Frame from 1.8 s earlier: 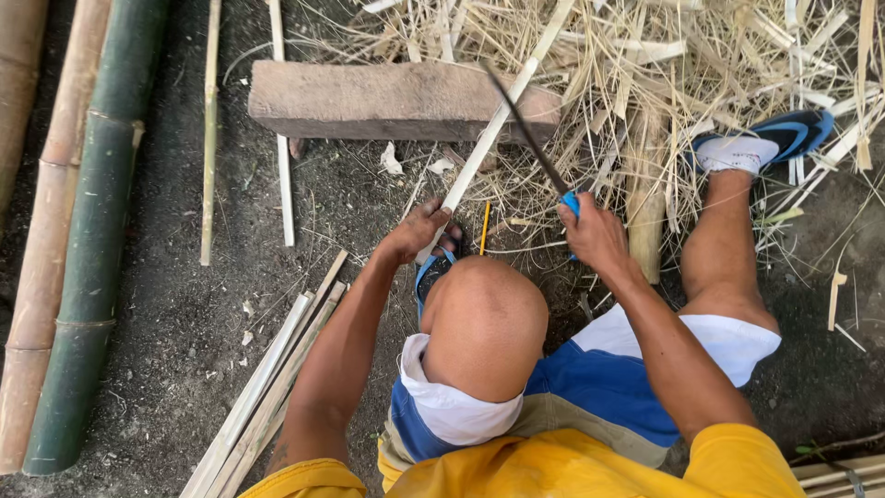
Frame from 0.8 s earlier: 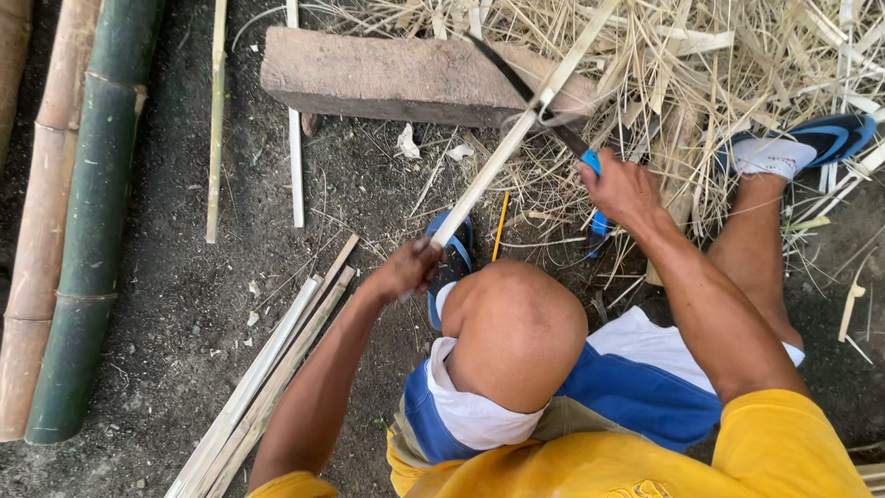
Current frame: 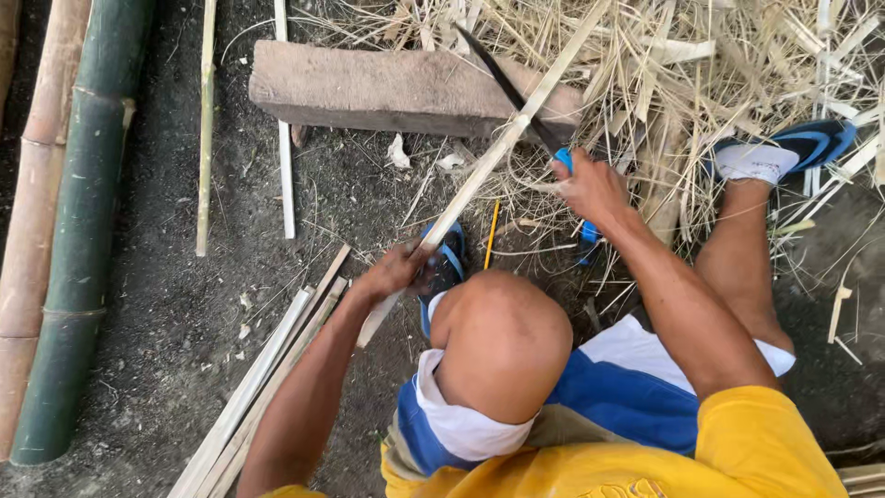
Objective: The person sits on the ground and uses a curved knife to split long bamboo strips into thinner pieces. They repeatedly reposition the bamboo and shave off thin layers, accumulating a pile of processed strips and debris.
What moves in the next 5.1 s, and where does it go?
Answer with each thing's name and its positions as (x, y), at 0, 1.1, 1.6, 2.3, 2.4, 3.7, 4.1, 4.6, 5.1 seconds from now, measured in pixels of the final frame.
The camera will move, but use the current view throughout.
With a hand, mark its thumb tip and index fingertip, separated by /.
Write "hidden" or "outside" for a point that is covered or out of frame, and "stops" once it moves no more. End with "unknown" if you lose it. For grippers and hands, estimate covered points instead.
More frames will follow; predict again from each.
curved knife with blue handle: (536, 126) (549, 100) (504, 139) (567, 91) (551, 105) (469, 199) (539, 120) (464, 206) (586, 114)
long green-backed bamboo strip: (484, 166) (466, 183) (452, 213) (446, 216) (443, 218) (454, 216) (460, 208) (457, 209) (439, 146)
left hand: (428, 244)/(435, 257) (437, 215)/(466, 234) (429, 241)/(436, 257) (405, 261)/(408, 260) (392, 275)/(399, 276) (425, 250)/(427, 270) (455, 219)/(455, 239) (426, 252)/(421, 276) (443, 179)/(420, 142)
right hand: (559, 164)/(575, 171) (566, 144)/(588, 154) (528, 185)/(546, 186) (586, 141)/(614, 145) (575, 151)/(602, 152) (520, 223)/(540, 210) (550, 164)/(563, 178) (519, 224)/(537, 212) (584, 152)/(586, 172)

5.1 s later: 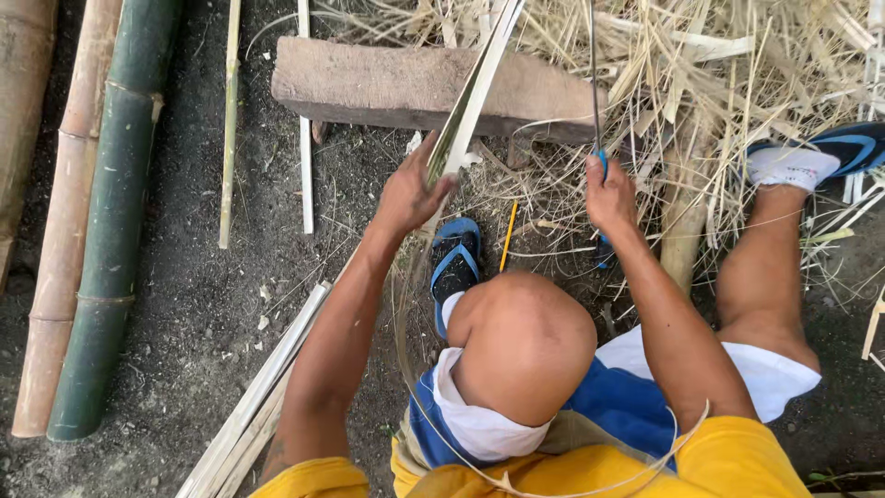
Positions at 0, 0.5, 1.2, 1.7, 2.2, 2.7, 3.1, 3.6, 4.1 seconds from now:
curved knife with blue handle: (596, 118) (586, 154) (553, 169) (600, 193) (569, 174) (520, 152) (488, 190) (510, 155) (509, 187)
long green-backed bamboo strip: (445, 145) (430, 168) (405, 217) (423, 135) (413, 149) (458, 201) (440, 241) (449, 220) (440, 250)
pale bamboo offcut strip: (477, 97) (514, 113) (485, 128) (611, 140) (772, 155) stops
left hand: (448, 179)/(427, 141) (452, 203)/(454, 189) (472, 137)/(469, 144) unknown
right hand: (592, 156)/(594, 176) (583, 200)/(579, 221) (562, 213)/(555, 239) (594, 231)/(582, 253) (570, 233)/(579, 237) (542, 204)/(564, 203) (527, 214)/(555, 203) (532, 200)/(558, 199) (546, 215)/(570, 204)

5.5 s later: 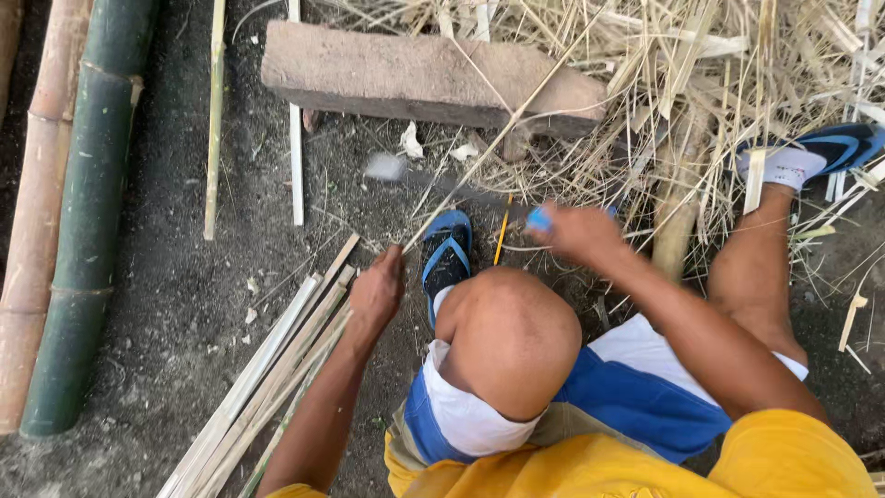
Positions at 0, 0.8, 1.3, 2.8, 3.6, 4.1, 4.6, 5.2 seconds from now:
curved knife with blue handle: (491, 202) (489, 197) (495, 201) (511, 178) (550, 131) (555, 167) (575, 137) (475, 212)
long green-backed bamboo strip: (412, 242) (449, 208) (425, 232) (420, 217) (310, 230) (198, 129) (486, 135) (479, 173)
left hand: (402, 260)/(396, 261) (443, 223)/(435, 223) (406, 255)/(404, 246) (425, 226)/(419, 224) (372, 192)/(378, 180) (249, 170)/(251, 164) (465, 195)/(460, 188) (445, 233)/(435, 235)
right hand: (545, 214)/(565, 204) (513, 241)/(535, 223) (558, 203)/(575, 199) (550, 202)/(572, 196) (552, 175)/(565, 186) (554, 193)/(562, 208) (578, 197)/(583, 206) (534, 219)/(558, 210)

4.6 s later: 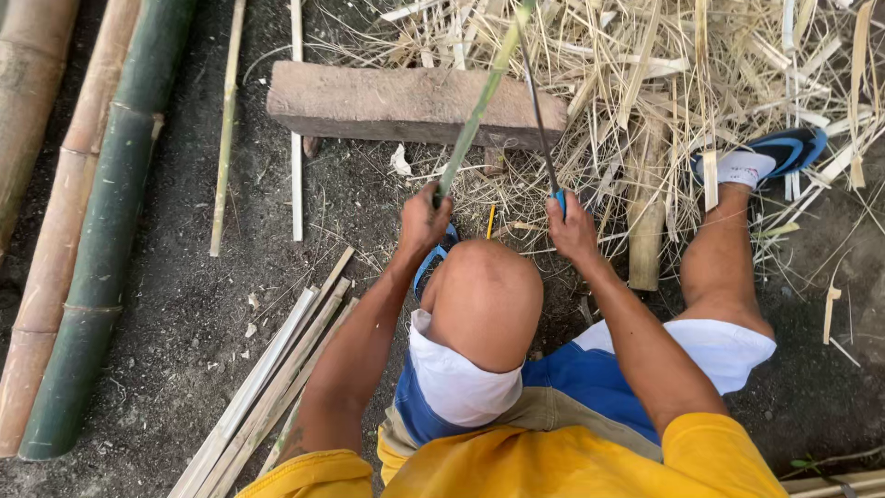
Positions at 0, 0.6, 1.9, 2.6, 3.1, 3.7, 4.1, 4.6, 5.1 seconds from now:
curved knife with blue handle: (543, 145) (456, 215) (483, 187) (564, 141) (488, 164) (549, 128) (490, 159) (535, 145) (549, 133)
long green-backed bamboo strip: (463, 145) (459, 180) (434, 222) (405, 232) (442, 220) (483, 158) (456, 188) (426, 228) (425, 230)
left hand: (446, 200)/(442, 195) (430, 235)/(421, 238) (425, 243)/(414, 245) (366, 291)/(364, 285) (433, 236)/(436, 245) (476, 172)/(474, 176) (450, 207)/(447, 210) (410, 258)/(402, 253) (410, 258)/(402, 261)
right hand: (550, 198)/(556, 208) (509, 218)/(532, 210) (511, 224)/(534, 216) (568, 193)/(584, 178) (508, 220)/(529, 218) (563, 170)/(580, 180) (518, 206)/(540, 210) (555, 184)/(578, 179) (564, 176)/(589, 172)

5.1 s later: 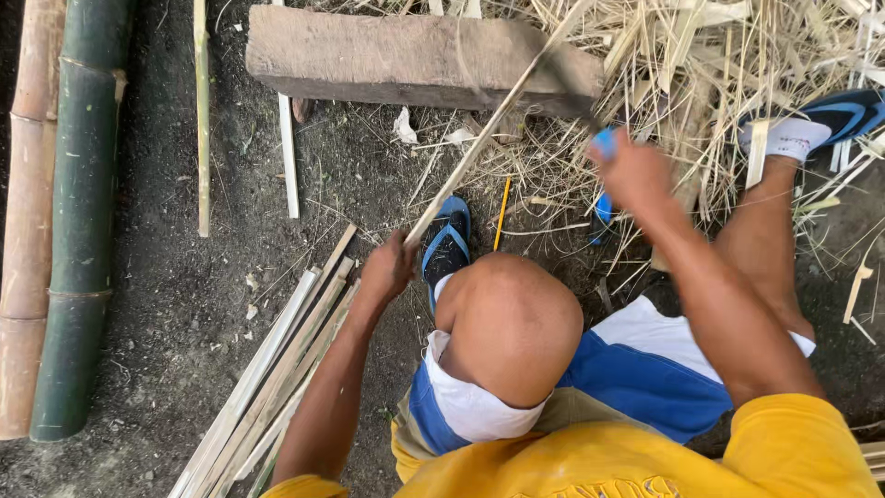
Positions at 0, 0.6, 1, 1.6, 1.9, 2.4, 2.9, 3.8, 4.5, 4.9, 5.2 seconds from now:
curved knife with blue handle: (574, 100) (468, 212) (556, 128) (500, 176) (543, 118) (496, 180) (512, 154) (494, 188) (512, 140) (533, 135) (566, 87)
long green-backed bamboo strip: (431, 212) (440, 199) (422, 215) (465, 185) (442, 208) (450, 215) (432, 216) (426, 230) (442, 222) (434, 237) (437, 240)
left hand: (416, 243)/(408, 245) (421, 233)/(415, 232) (393, 260)/(391, 261) (447, 204)/(444, 190) (426, 236)/(431, 241) (436, 238)/(434, 247) (428, 235)/(414, 236) (418, 245)/(416, 251) (475, 163)/(477, 190) (438, 224)/(439, 248) (436, 237)/(435, 258)
right hand: (590, 152)/(618, 146) (521, 225)/(542, 201) (577, 171)/(597, 167) (557, 195)/(585, 184) (572, 169)/(597, 167) (542, 208)/(561, 193) (540, 196)/(563, 186) (545, 198)/(566, 190) (553, 179)/(576, 179) (562, 179)/(584, 179) (581, 150)/(605, 151)

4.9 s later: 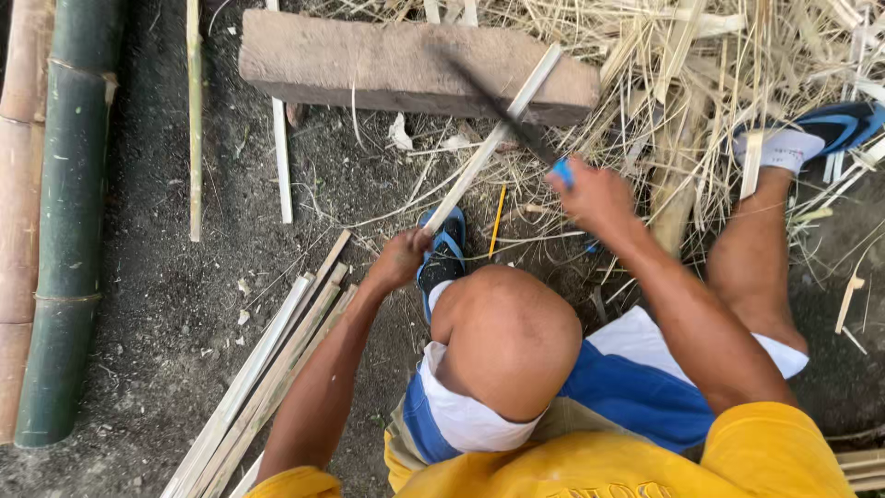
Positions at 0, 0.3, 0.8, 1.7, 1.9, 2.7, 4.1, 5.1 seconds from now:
curved knife with blue handle: (521, 131) (554, 83) (490, 186) (583, 89) (463, 210) (631, 52) (381, 167) (343, 114)
long green-backed bamboo strip: (422, 235) (425, 239) (410, 240) (398, 240) (405, 233) (395, 234) (162, 482) (157, 479)
long white bamboo strip: (235, 385) (235, 385) (235, 385) (235, 385) (235, 385) (235, 385) (235, 385) (35, 97)
left hand: (426, 222)/(427, 246) (424, 235)/(423, 257) (418, 237)/(413, 241) (417, 237)/(408, 219) (419, 226)/(408, 220) (407, 226)/(404, 221) (316, 258)/(316, 251) (231, 146)/(241, 159)
right hand: (551, 177)/(572, 176) (570, 147)/(593, 148) (535, 212)/(556, 195) (593, 143)/(611, 155) (519, 223)/(545, 209) (622, 108)/(629, 127) (419, 211)/(438, 203) (391, 179)/(411, 166)

